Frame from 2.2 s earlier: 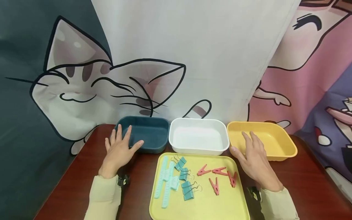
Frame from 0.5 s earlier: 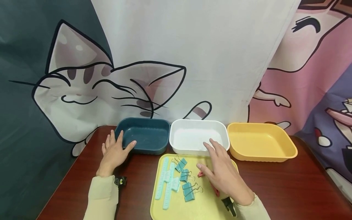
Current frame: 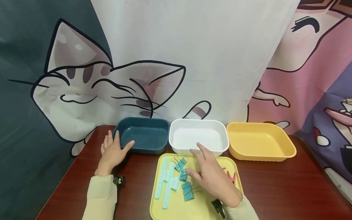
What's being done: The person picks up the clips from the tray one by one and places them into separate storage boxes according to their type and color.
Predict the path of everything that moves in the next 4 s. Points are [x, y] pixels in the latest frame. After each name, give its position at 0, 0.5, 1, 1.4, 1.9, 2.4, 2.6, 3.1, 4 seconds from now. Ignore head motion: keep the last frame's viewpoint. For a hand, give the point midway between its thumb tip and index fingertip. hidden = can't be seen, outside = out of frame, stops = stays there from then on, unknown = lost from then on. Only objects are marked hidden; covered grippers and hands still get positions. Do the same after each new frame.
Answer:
right hand: [189, 161] [176, 171] [172, 179] [170, 182] [171, 185] [173, 187] [174, 186] [176, 184] [176, 179]

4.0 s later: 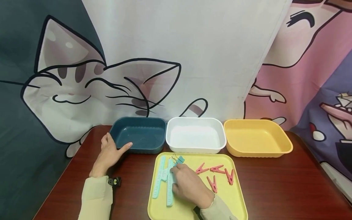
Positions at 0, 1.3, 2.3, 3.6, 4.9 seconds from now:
long mint-green sealing clip: [170, 182] [170, 178] [169, 165] [160, 148] [153, 139]
right hand: [174, 178] [171, 174] [171, 162] [161, 147] [154, 138]

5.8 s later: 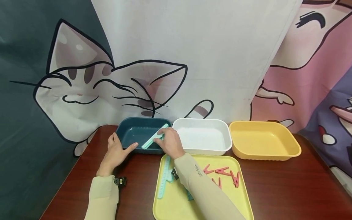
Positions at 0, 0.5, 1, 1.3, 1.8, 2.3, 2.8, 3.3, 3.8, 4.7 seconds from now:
long mint-green sealing clip: [156, 136] [155, 135] [155, 136] [155, 136] [155, 138] [154, 142] [153, 143] [153, 142] [153, 142] [155, 140]

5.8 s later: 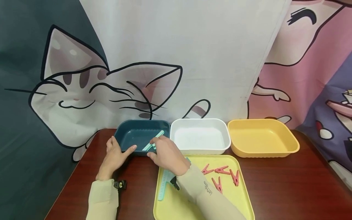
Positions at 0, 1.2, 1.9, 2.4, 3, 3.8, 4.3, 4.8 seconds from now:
right hand: [148, 150] [163, 169] [166, 176] [168, 178] [170, 180] [170, 179] [168, 177] [166, 174]

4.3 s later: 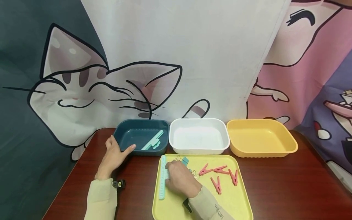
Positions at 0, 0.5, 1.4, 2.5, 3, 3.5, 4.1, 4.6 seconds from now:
long mint-green sealing clip: [163, 176] [162, 174] [160, 174] [153, 167] [151, 160] [150, 155] [150, 149] [150, 144]
right hand: [167, 176] [165, 173] [163, 172] [156, 166] [154, 158] [153, 153] [153, 148] [153, 144]

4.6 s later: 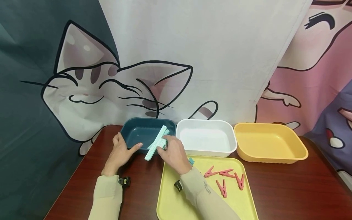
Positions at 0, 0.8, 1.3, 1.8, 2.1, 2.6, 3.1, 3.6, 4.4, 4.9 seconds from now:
long mint-green sealing clip: [157, 143] [155, 138] [156, 134] [155, 133] [154, 134] [152, 135] [152, 136] stops
right hand: [160, 143] [158, 138] [158, 135] [158, 133] [156, 134] [153, 138] [152, 138] [153, 140] stops

